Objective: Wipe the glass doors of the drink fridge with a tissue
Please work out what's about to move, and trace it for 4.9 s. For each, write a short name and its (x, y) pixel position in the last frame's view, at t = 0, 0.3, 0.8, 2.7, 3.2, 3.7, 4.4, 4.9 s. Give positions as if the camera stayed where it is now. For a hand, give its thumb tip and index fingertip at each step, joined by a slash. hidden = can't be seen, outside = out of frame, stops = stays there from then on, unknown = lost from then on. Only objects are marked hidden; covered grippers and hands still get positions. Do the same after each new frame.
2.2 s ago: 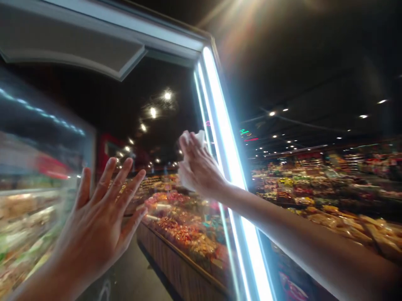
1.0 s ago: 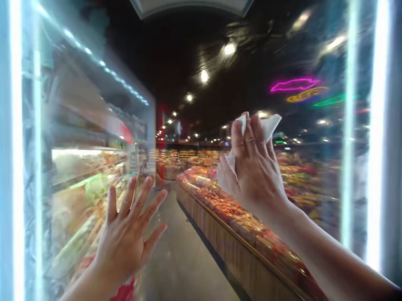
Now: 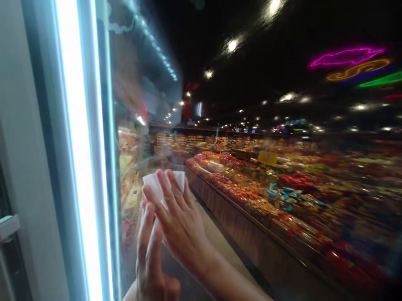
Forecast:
white tissue: (165, 187) (160, 188) (191, 211) (142, 205) (116, 177) (134, 196) (217, 177) (317, 253)
right hand: (154, 211)/(144, 186) (219, 228)/(254, 204) (270, 239)/(297, 218) unknown

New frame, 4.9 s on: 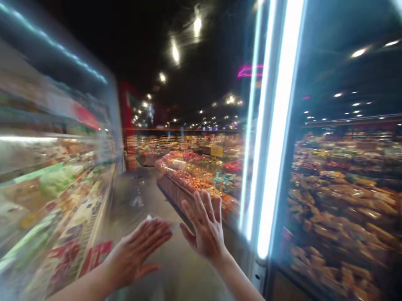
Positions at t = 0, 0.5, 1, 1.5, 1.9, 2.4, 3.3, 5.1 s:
white tissue: (154, 226) (172, 162) (211, 128) (223, 146) (155, 165) (54, 187) (25, 266) (165, 243)
left hand: (165, 248)/(173, 217) (178, 207)/(188, 180) (210, 177)/(222, 145) (216, 184)/(234, 159) (158, 210)/(166, 179) (93, 231)/(81, 201) (54, 274)/(37, 250) (176, 267)/(177, 245)
right hand: (182, 220)/(182, 202) (188, 225)/(187, 207) (192, 225)/(188, 207) (193, 227)/(189, 209) (192, 235)/(184, 223) (160, 235)/(162, 219) (69, 241)/(56, 227) (189, 229)/(196, 215)

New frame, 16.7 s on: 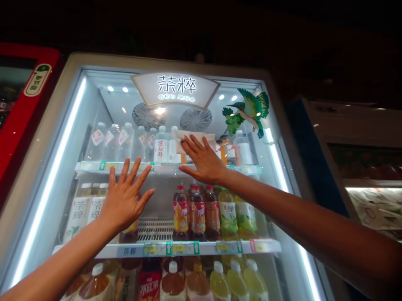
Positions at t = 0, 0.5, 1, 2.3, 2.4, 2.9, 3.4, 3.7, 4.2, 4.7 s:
white tissue: (195, 143) (162, 161) (152, 132) (198, 178) (194, 195) (273, 188) (278, 230) (275, 219) (232, 223) (172, 274)
left hand: (150, 190)/(150, 167) (136, 182)/(135, 160) (109, 182)/(109, 159) (151, 225)/(147, 192) (167, 226)/(163, 193) (223, 235)/(219, 201) (230, 242)/(224, 208) (227, 246)/(222, 212) (196, 272)/(198, 238) (132, 294)/(131, 263)
right hand: (174, 186)/(173, 155) (160, 183)/(154, 154) (125, 161)/(134, 137) (164, 216)/(177, 182) (176, 224)/(186, 186) (243, 220)/(255, 188) (255, 251)/(270, 211) (253, 253)/(269, 214) (207, 271)/(218, 225) outside/(157, 270)

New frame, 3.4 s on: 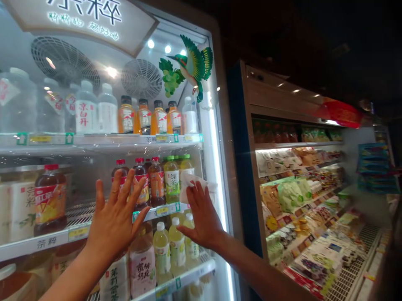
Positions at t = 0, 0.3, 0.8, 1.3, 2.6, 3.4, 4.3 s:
white tissue: (197, 189) (196, 180) (155, 191) (88, 256) outside (108, 299) (210, 235)
left hand: (151, 209)/(146, 178) (149, 214)/(143, 183) (116, 245)/(116, 214) (29, 294)/(15, 265) unknown
right hand: (178, 211)/(193, 174) (176, 212)/(191, 177) (127, 241)/(139, 196) outside/(65, 259) outside outside/(92, 287) (190, 255)/(202, 228)

